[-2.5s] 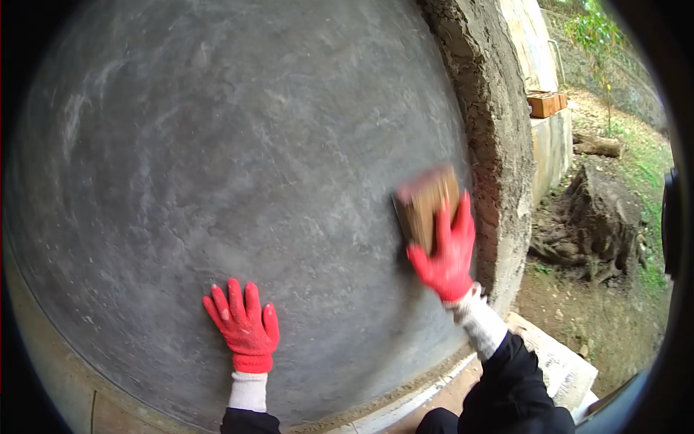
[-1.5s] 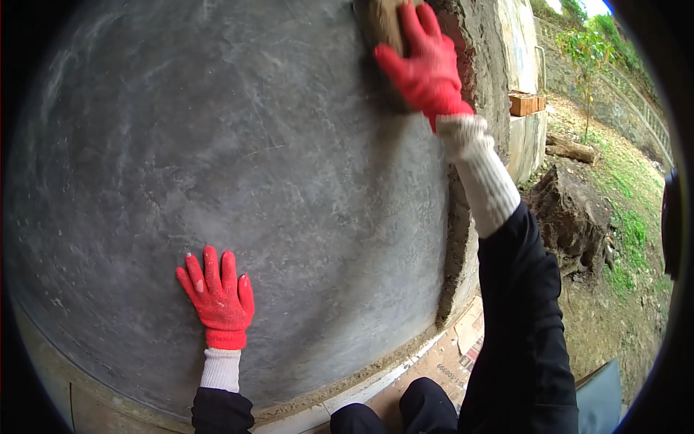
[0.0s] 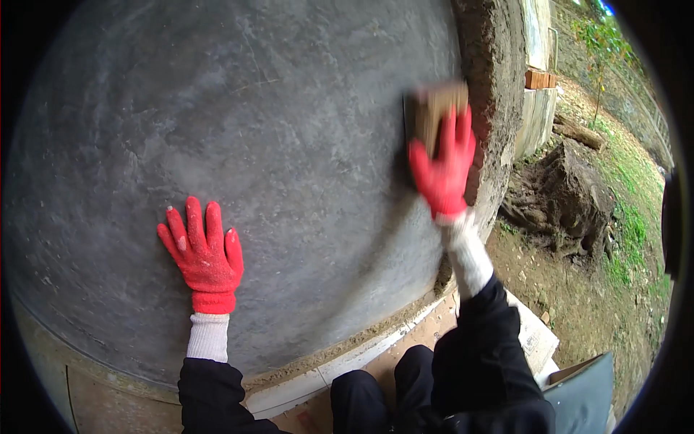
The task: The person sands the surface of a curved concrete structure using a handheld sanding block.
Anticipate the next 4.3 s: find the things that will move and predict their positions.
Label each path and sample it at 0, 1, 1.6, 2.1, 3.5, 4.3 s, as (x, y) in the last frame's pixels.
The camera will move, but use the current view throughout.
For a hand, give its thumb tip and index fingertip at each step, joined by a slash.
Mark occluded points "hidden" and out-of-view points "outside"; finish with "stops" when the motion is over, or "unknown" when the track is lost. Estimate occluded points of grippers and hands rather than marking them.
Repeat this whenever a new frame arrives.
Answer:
wooden sanding block: (437, 132) (404, 165) (387, 212) (389, 248) (320, 245) (207, 142)
left hand: (226, 225)/(208, 198) (239, 223)/(221, 195) (242, 224)/(225, 197) unknown
right hand: (411, 141)/(446, 105) (379, 181)/(404, 141) (367, 238)/(387, 206) (362, 270)/(387, 243) (303, 267)/(310, 238) (193, 183)/(183, 121)

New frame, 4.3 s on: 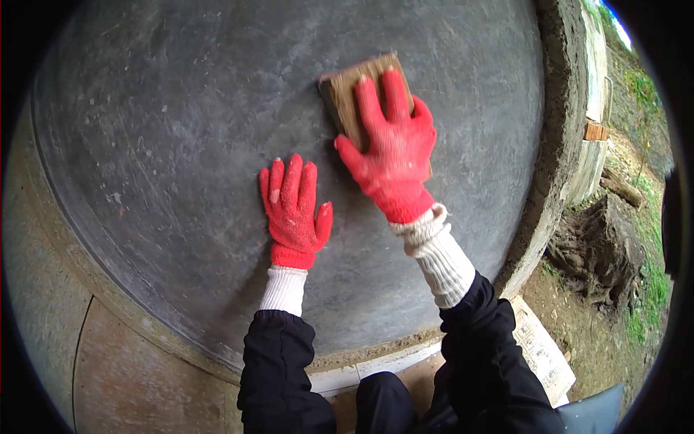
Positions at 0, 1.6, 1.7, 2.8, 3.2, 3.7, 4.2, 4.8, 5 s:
wooden sanding block: (376, 122) (396, 276) (391, 263) (358, 248) (344, 252) (261, 194) (242, 206) (221, 155) (303, 244)
left hand: (329, 199)/(307, 160) (409, 277)/(396, 267) (407, 264)/(392, 253) (379, 252)/(373, 237) (363, 262)/(348, 254) (306, 203)/(265, 191) (283, 209)/(243, 199) (271, 153)/(232, 127) (328, 251)/(308, 234)
right hand: (346, 151)/(364, 98) (406, 87)/(406, 47) (410, 87)/(410, 47) (416, 79)/(409, 45) (416, 81)/(407, 47) (421, 77)/(410, 45) (378, 255)/(358, 239) (376, 262)/(356, 247) (377, 262)/(358, 245)

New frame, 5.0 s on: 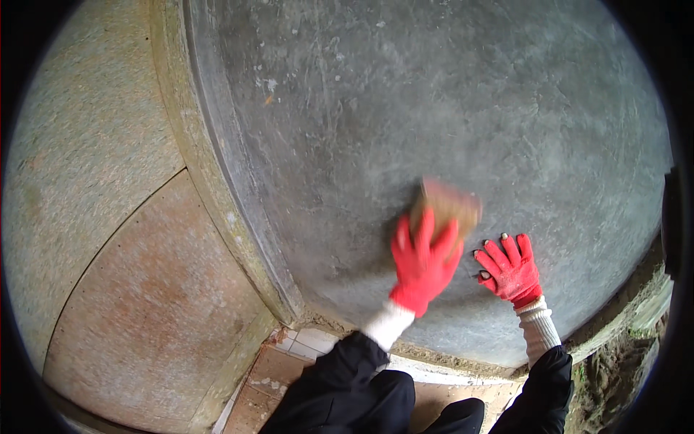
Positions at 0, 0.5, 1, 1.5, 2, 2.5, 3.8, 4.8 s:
wooden sanding block: (442, 220) (427, 227) (387, 153) (332, 131) (332, 182) (332, 266) (298, 225) (280, 199)
left hand: (458, 239)/(454, 215) (444, 245)/(436, 227) (420, 174)/(394, 145) (373, 140)/(334, 109) (364, 196)/(329, 171) (356, 269)/(325, 252) (316, 229)/(285, 210) (299, 206)/(266, 185)

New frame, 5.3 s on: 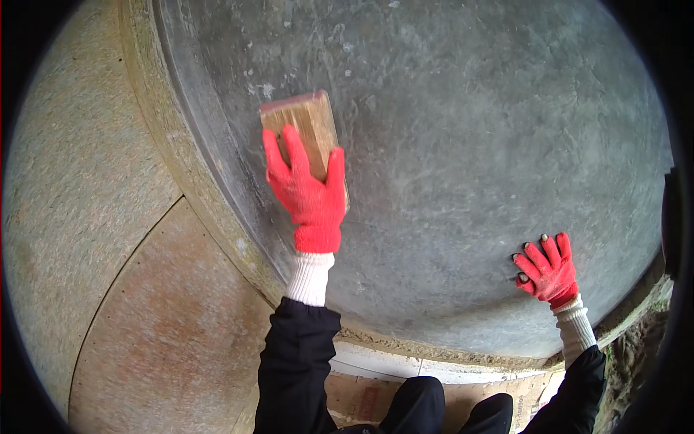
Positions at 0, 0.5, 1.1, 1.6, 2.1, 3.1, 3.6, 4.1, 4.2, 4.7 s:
wooden sanding block: (305, 152) (324, 176) (320, 194) (338, 254) (339, 257) (268, 160) (273, 172) (296, 179) (295, 180) (451, 242)
left hand: (344, 160)/(298, 133) (351, 182)/(307, 155) (347, 196)/(308, 170) (362, 254)/(333, 238) (363, 256)/(337, 242) (299, 164)/(259, 145) (304, 174)/(261, 154) (329, 180)/(284, 155) (319, 173)/(270, 159) (454, 251)/(430, 228)
right hand: (524, 276)/(520, 254) (523, 276)/(519, 254) (524, 277)/(520, 255) (523, 272)/(520, 252) (526, 269)/(523, 251) (525, 272)/(521, 254) (522, 276)/(518, 254) (514, 279)/(510, 251) (513, 280)/(509, 250) (453, 282)/(471, 253)

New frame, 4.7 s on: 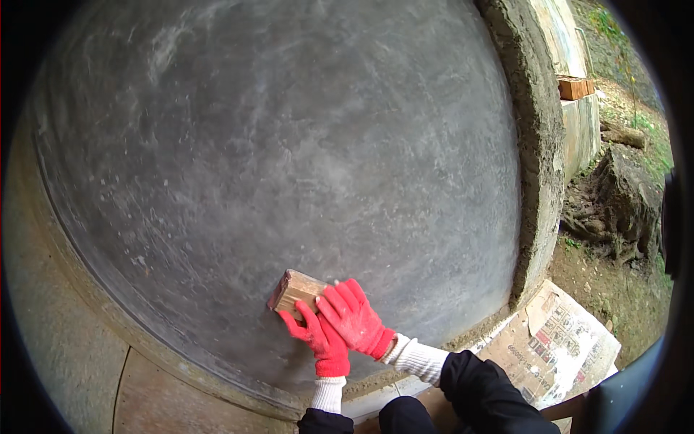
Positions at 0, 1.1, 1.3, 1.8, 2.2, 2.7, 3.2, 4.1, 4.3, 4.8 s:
wooden sanding block: (306, 297) (476, 78) (500, 193) (476, 60) (500, 187) (504, 240) (498, 131) (501, 255) (497, 207) (496, 250)
left hand: (312, 302)/(291, 296) (313, 246)/(298, 225) unknown
right hand: (329, 323)/(319, 297) (459, 89)/(483, 55) (482, 206)/(507, 171) (461, 76)/(482, 42) (486, 207)/(507, 172) (484, 253)/(508, 223) (479, 151)/(503, 117) (483, 270)/(507, 241) (483, 226)/(505, 193) (478, 261)/(501, 232)

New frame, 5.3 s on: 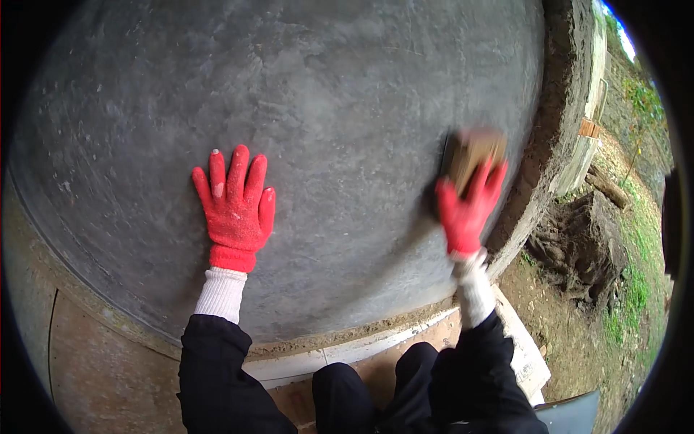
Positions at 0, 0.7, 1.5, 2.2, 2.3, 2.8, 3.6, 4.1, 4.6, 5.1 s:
wooden sanding block: (473, 170) (440, 206) (390, 266) (384, 232) (359, 149) (357, 253) (273, 160) (243, 182) (224, 247) (250, 295)
left hand: (267, 185)/(257, 153) (259, 186)/(251, 151) (268, 254)/(236, 235) (210, 284)/(207, 258) (205, 286)/(202, 260) (181, 299)/(176, 272) (178, 309)/(170, 280) (161, 330)/(152, 298) (148, 360)/(142, 315) (140, 376)/(131, 348)
right hand: (438, 185)/(485, 160) (403, 230)/(445, 202) (374, 279)/(391, 259) (363, 247)/(390, 222) (337, 164)/(378, 119) (339, 258)/(360, 239) (256, 180)/(260, 133) (240, 208)/(225, 169) (235, 263)/(197, 253) (247, 302)/(228, 300)

